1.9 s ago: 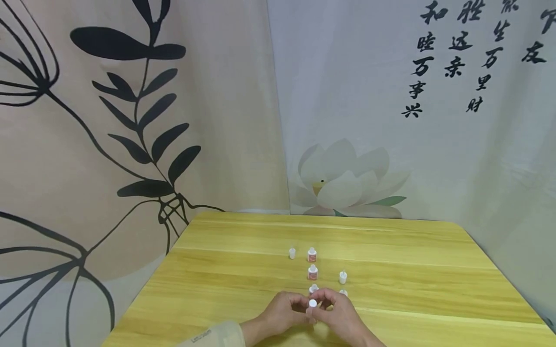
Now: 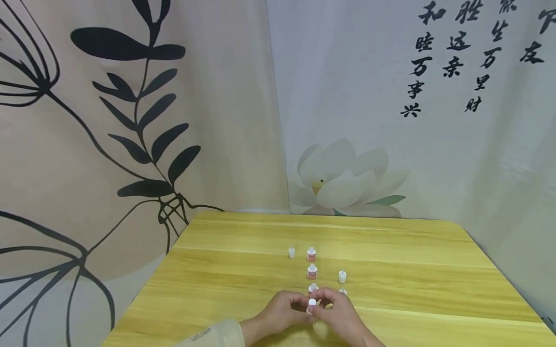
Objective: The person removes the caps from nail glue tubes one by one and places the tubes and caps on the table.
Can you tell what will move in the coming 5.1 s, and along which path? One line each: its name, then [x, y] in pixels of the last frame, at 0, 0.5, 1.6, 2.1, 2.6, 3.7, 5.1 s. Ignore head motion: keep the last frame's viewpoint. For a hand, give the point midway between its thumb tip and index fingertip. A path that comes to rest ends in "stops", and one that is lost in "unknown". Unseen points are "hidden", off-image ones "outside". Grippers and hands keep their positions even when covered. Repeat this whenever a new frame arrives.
white nail glue brush cap: [312, 304] [311, 303] [312, 303] [312, 303] [312, 303] [311, 299] [317, 291]
right hand: [302, 303] [302, 304] [304, 302] [303, 302] [304, 303] [303, 299] [308, 290]

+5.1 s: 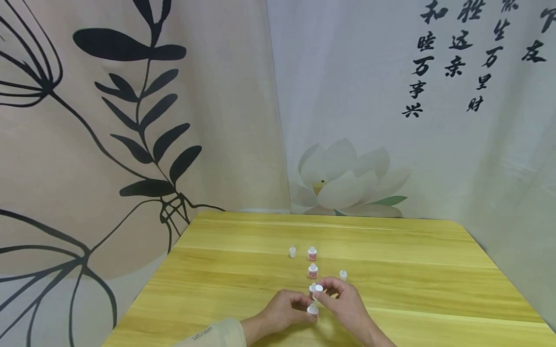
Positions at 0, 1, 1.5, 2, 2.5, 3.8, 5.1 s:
white nail glue brush cap: [318, 290] [320, 289] [323, 286] [325, 284] stops
right hand: [309, 290] [311, 289] [314, 287] [317, 285] stops

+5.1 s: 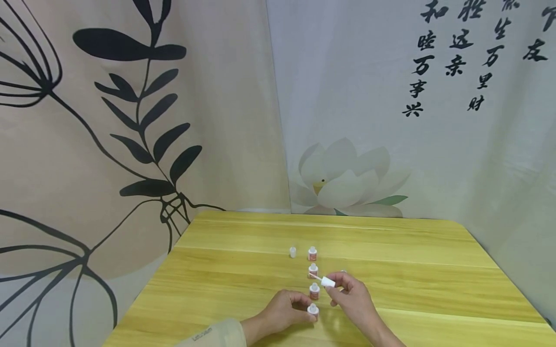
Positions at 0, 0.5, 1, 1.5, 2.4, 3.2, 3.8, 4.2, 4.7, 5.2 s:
white nail glue brush cap: [328, 282] [328, 283] [330, 283] [330, 283] [330, 281] [341, 281] [350, 289] [351, 300] [350, 306] [346, 312]
right hand: [320, 284] [321, 286] [321, 282] [321, 284] [321, 283] [333, 283] [342, 293] [343, 303] [343, 310] [339, 316]

